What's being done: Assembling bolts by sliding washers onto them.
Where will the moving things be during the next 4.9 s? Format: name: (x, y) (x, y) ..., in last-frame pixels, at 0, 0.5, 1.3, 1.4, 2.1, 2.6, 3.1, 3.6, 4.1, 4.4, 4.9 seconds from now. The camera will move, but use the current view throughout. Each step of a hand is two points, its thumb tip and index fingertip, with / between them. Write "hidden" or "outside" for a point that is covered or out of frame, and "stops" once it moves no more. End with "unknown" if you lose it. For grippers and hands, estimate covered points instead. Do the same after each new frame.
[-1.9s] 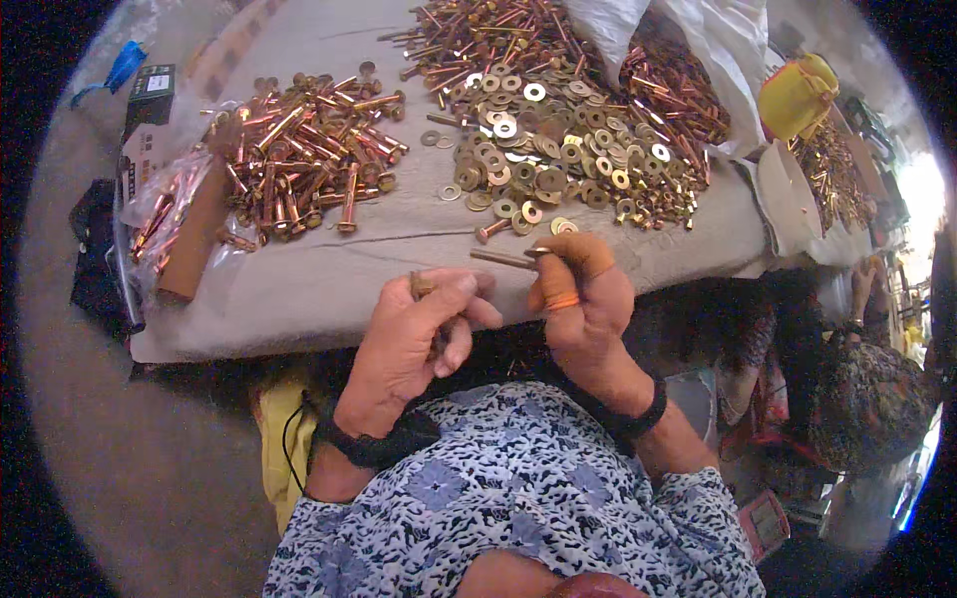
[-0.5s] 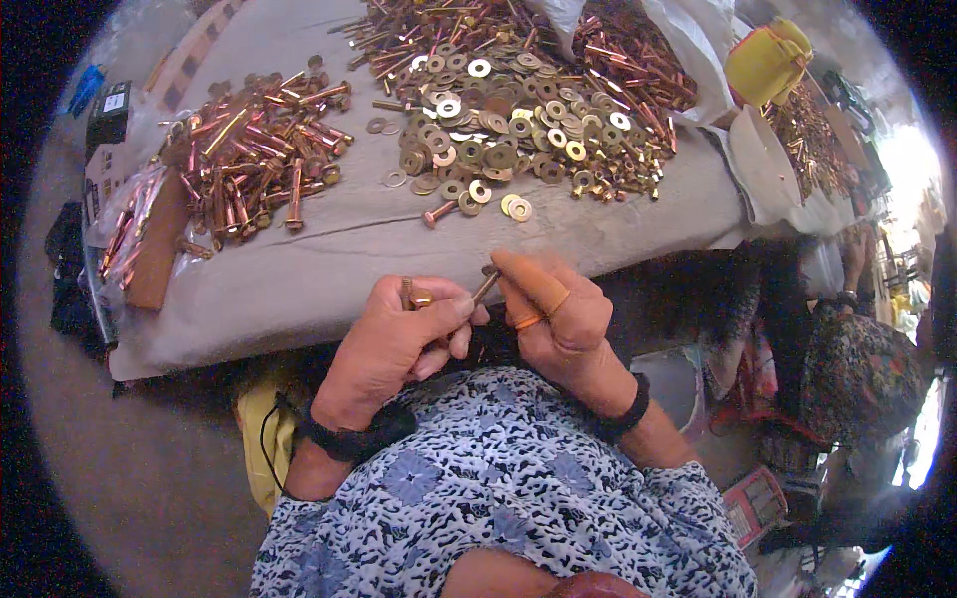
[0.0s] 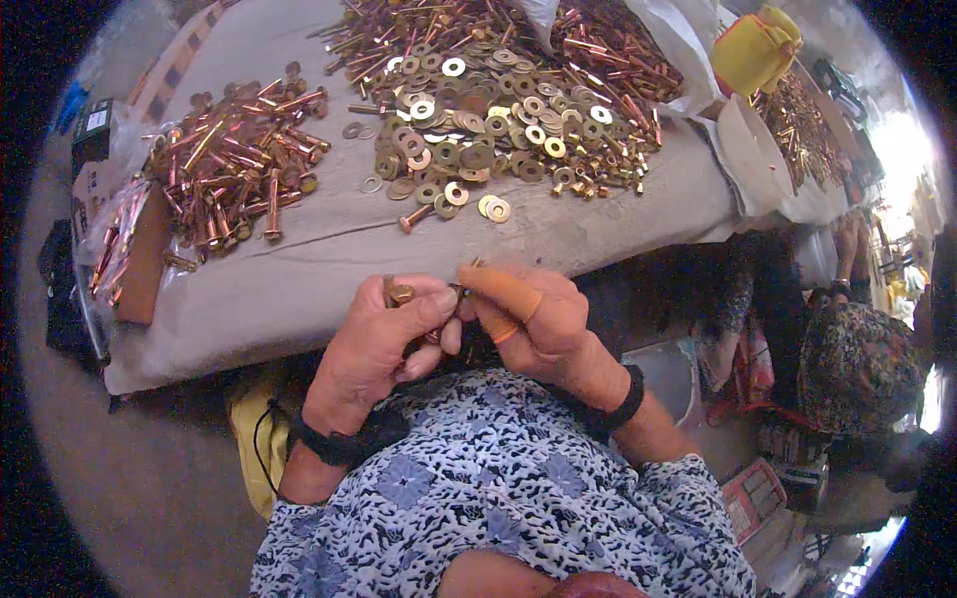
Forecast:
brass bolt: (465, 284) (442, 238) (458, 256) (462, 260) (474, 304) (472, 286) (483, 295) (481, 311) (497, 311) (490, 321) (494, 324)
brass bolt: (401, 295) (378, 272) (405, 288) (408, 291) (437, 317) (422, 304) (430, 320) (432, 330) (434, 330) (430, 335) (452, 339)
brass bolt: (389, 290) (363, 276) (390, 294) (394, 298) hidden hidden hidden hidden hidden hidden hidden
flat brass washer: (461, 289) (440, 262) (444, 268) (448, 272) hidden hidden hidden hidden hidden hidden hidden
copper-colored metal sleeve: hidden (654, 120) (537, 234) (525, 243) (483, 304) (481, 282) (488, 292) (484, 308) (502, 308) (494, 319) (502, 321)
small brass nut: hidden hidden hidden hidden hidden (556, 180) (523, 279) (527, 290) (532, 302) stops
left hand: (449, 297)/(463, 314) (429, 262)/(447, 271) (430, 280)/(428, 281) (434, 284)/(431, 283) (468, 317)/(467, 300) (452, 300)/(451, 297) (468, 312)/(465, 308) (470, 323)/(468, 319) (471, 326)/(465, 319) (466, 330)/(460, 326) (479, 336)/(472, 323)
right hand: (480, 297)/(463, 270) (656, 134)/(660, 122) (558, 238)/(555, 213) (545, 248)/(543, 224) (495, 299)/(492, 294) (556, 198)/(561, 186) (534, 283)/(534, 261) (537, 301)/(533, 288) (538, 309)/(533, 296) (528, 317)/(522, 302) (526, 313)/(524, 310)

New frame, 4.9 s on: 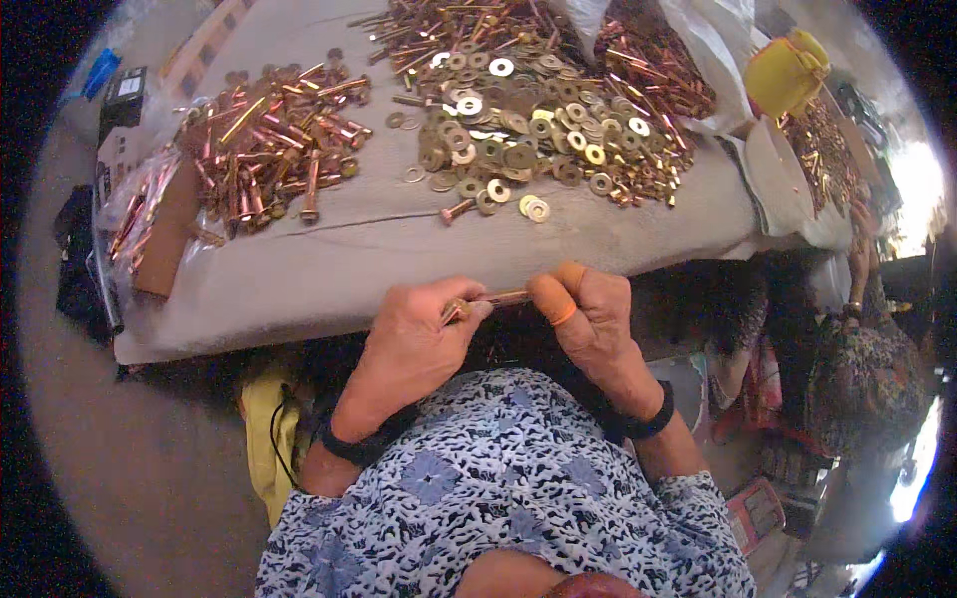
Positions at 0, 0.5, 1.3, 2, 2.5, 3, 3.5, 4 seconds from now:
brass bolt: (501, 299) (509, 288) (501, 279) (507, 282) (508, 292) hidden hidden hidden
brass bolt: (458, 309) (462, 303) (456, 291) (459, 291) (466, 297) (450, 286) (431, 273) (467, 265)
brass bolt: hidden hidden hidden hidden hidden hidden (401, 247) (412, 230)
flat brass washer: (537, 211) (537, 211) (537, 211) (537, 211) (537, 211) (537, 211) (544, 202) (517, 251)
copper-colored metal sleeve: (508, 298) (516, 286) (509, 277) (513, 281) (515, 291) hidden hidden hidden
left hand: (484, 309)/(479, 297) (487, 303)/(480, 295) (482, 296)/(477, 290) (491, 299)/(485, 300) (492, 299)/(490, 293) (231, 119)/(240, 109) (444, 236)/(466, 238) (446, 212)/(452, 224)
right hand: (533, 290)/(533, 290) (550, 274)/(555, 289) (546, 280)/(549, 269) (542, 287)/(542, 273) (543, 291)/(543, 275) (548, 292)/(548, 262) (555, 209)/(557, 195) (530, 252)/(533, 240)

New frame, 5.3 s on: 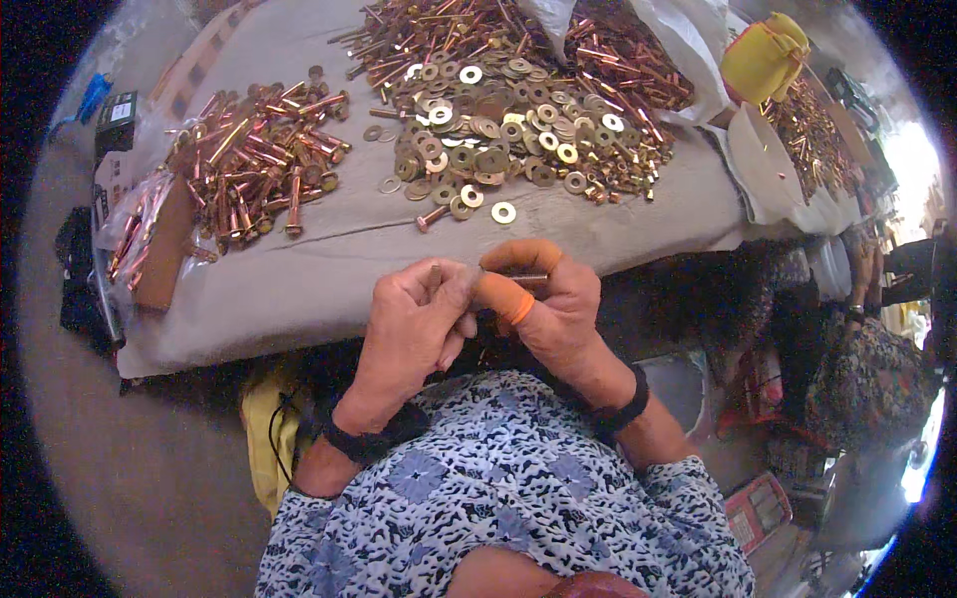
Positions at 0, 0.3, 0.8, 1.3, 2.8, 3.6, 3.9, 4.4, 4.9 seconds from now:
brass bolt: (516, 280) (494, 253) (467, 225) (471, 222) (504, 254) (519, 292) (509, 275) (496, 274) (496, 252)
brass bolt: hidden hidden hidden (411, 242) (450, 268) (476, 290) (458, 279) (444, 282) (444, 261)
flat brass washer: hidden (468, 269) (445, 243) (453, 236) (482, 265) hidden hidden hidden hidden
copper-colored metal sleeve: hidden hidden hidden (667, 131) (549, 246) (527, 291) (514, 273) (499, 273) (500, 250)
left hand: (473, 271)/(474, 293) (457, 263)/(465, 287) (433, 242)/(441, 249) (442, 241)/(450, 245) (474, 269)/(477, 272) (500, 296)/(503, 296) (485, 288)/(488, 290) (469, 289)/(472, 290) (471, 267)/(473, 274)
right hand: (483, 286)/(486, 270) (587, 205)/(582, 197) (656, 137)/(664, 137) (669, 142)/(675, 134) (573, 241)/(570, 228) (544, 274)/(537, 266) (643, 193)/(656, 193) (645, 197)/(658, 199) (608, 195)/(603, 177)

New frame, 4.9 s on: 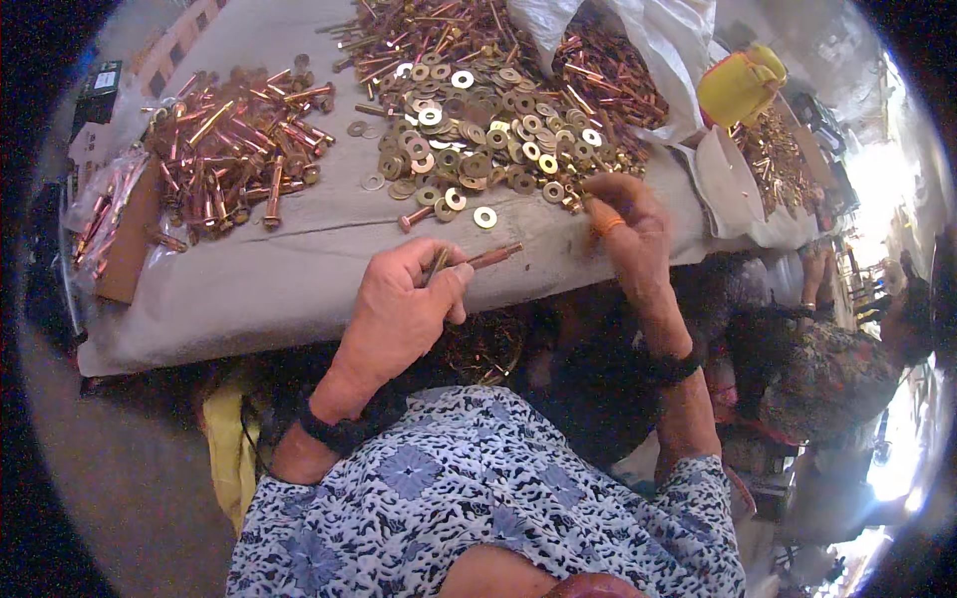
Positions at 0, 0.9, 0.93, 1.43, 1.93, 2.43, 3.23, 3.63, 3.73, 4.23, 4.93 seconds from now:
brass bolt: (490, 257) (471, 243) (471, 243) (452, 244) (448, 237) (453, 239) (420, 213) (433, 231) (434, 232) (457, 257) hidden
brass bolt: (438, 265) (424, 250) (425, 250) (400, 260) (396, 255) (404, 252) hidden hidden hidden hidden (377, 219)
copper-colored metal sleeve: (495, 256) (475, 241) (476, 241) (456, 244) (451, 235) (456, 237) (424, 209) (436, 229) (438, 230) (462, 255) hidden
small brass nut: (585, 197) (499, 232) (500, 231) (481, 235) (476, 221) (481, 221) (440, 194) (454, 216) (456, 217) hidden hidden
left hand: (466, 271)/(465, 278) (451, 256)/(451, 257) (452, 258)/(450, 259) (429, 260)/(426, 259) (428, 256)/(429, 258) (433, 255)/(436, 254) (400, 231)/(406, 230) (417, 245)/(420, 239) (417, 245)/(422, 240) (433, 268)/(436, 267) (359, 218)/(377, 223)
right hand: (594, 208)/(590, 191) (515, 241)/(508, 224) (514, 243)/(507, 226) (481, 232)/(487, 227) (499, 211)/(501, 209) (508, 193)/(495, 177) (500, 220)/(484, 195) (487, 223)/(483, 220) (486, 220)/(482, 215) (483, 229)/(485, 243) (490, 219)/(498, 206)

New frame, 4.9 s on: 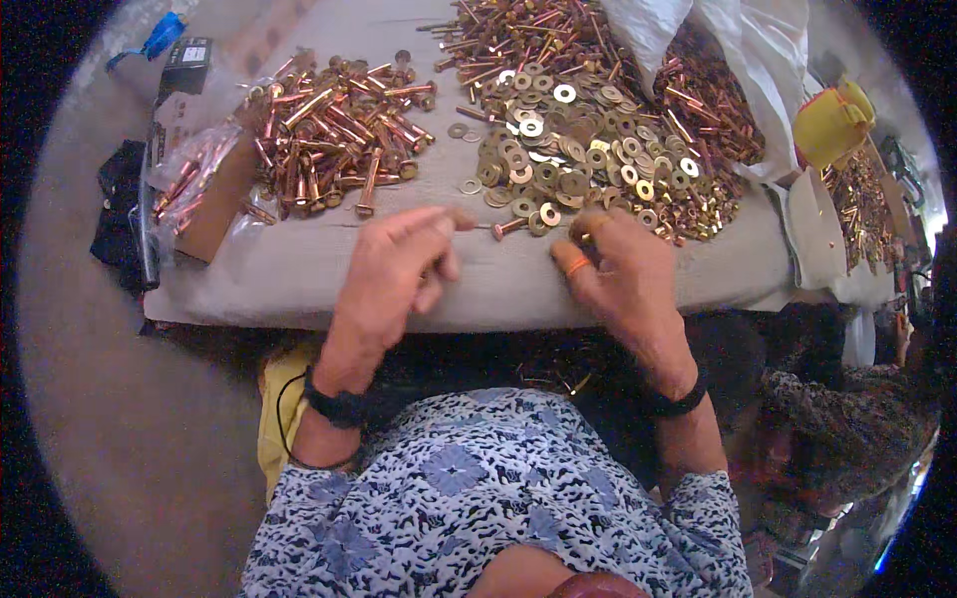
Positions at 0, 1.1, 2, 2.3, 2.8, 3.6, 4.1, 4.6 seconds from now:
brass bolt: (465, 223) (539, 252) (556, 235) (561, 238) (573, 252) (568, 266) (579, 274) (574, 269)
flat brass washer: (580, 239) hidden (539, 253) (542, 251) (553, 263) (553, 270) hidden hidden
copper-colored metal sleeve: hidden hidden (668, 159) (616, 196) (638, 199) (589, 257) (582, 273) (577, 266)
left hand: (447, 220)/(464, 225) (517, 269)/(531, 290) (536, 255)/(543, 268) (535, 256)/(543, 267) (547, 270)/(552, 278) (549, 272)/(558, 283) (558, 285)/(563, 285) (555, 278)/(560, 280)
right hand: (576, 236)/(586, 225) (544, 275)/(539, 252) (676, 176)/(684, 153) (639, 215)/(629, 191) (629, 222)/(634, 173) (599, 259)/(600, 242) (673, 234)/(676, 223) (674, 232)/(676, 221)

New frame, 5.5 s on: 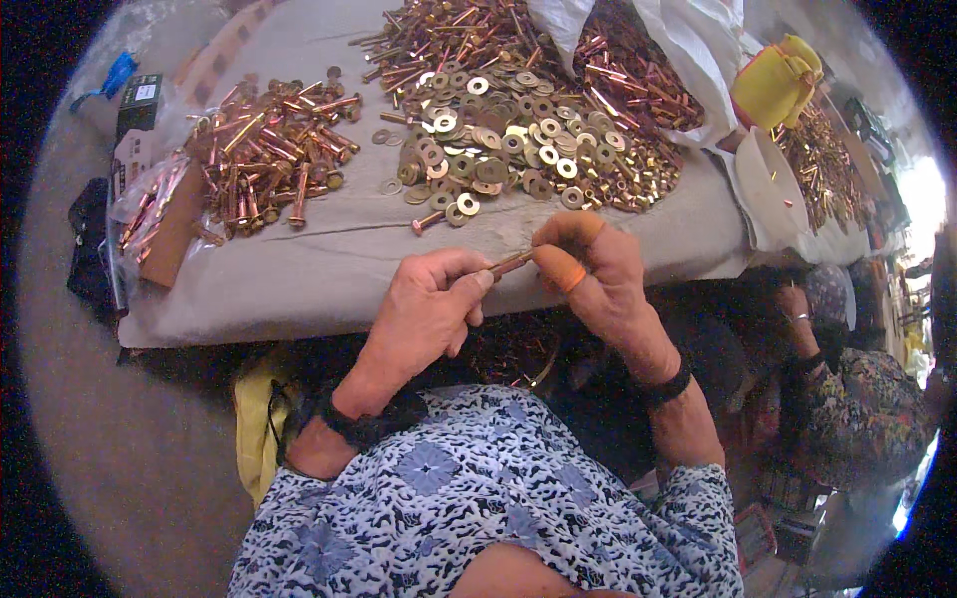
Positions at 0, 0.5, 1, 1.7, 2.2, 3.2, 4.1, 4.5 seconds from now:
brass bolt: (510, 265) (515, 261) (512, 263) (516, 249) (474, 228) hidden hidden hidden
brass bolt: (428, 221) (428, 221) (428, 221) (428, 221) (428, 221) (433, 220) (480, 238) (474, 223)
copper-colored metal sleeve: (513, 263) (518, 260) (515, 261) (520, 248) (475, 227) hidden hidden hidden
small brass nut: (532, 253) (541, 250) (537, 251) (540, 238) (489, 214) hidden hidden hidden
flat brass washer: hidden hidden hidden hidden hidden hidden (499, 212) (468, 252)
left hand: (487, 277)/(496, 284) (489, 278)/(496, 279) (491, 274)/(497, 277) (487, 263)/(495, 270) (458, 246)/(470, 252) (425, 230)/(408, 223) (456, 263)/(457, 281) (458, 246)/(470, 260)
right hand: (539, 253)/(542, 244) (552, 244)/(551, 246) (552, 243)/(559, 245) (584, 212)/(563, 174) (572, 231)/(552, 223) (491, 224)/(479, 196) (513, 217)/(506, 200) (531, 227)/(523, 189)

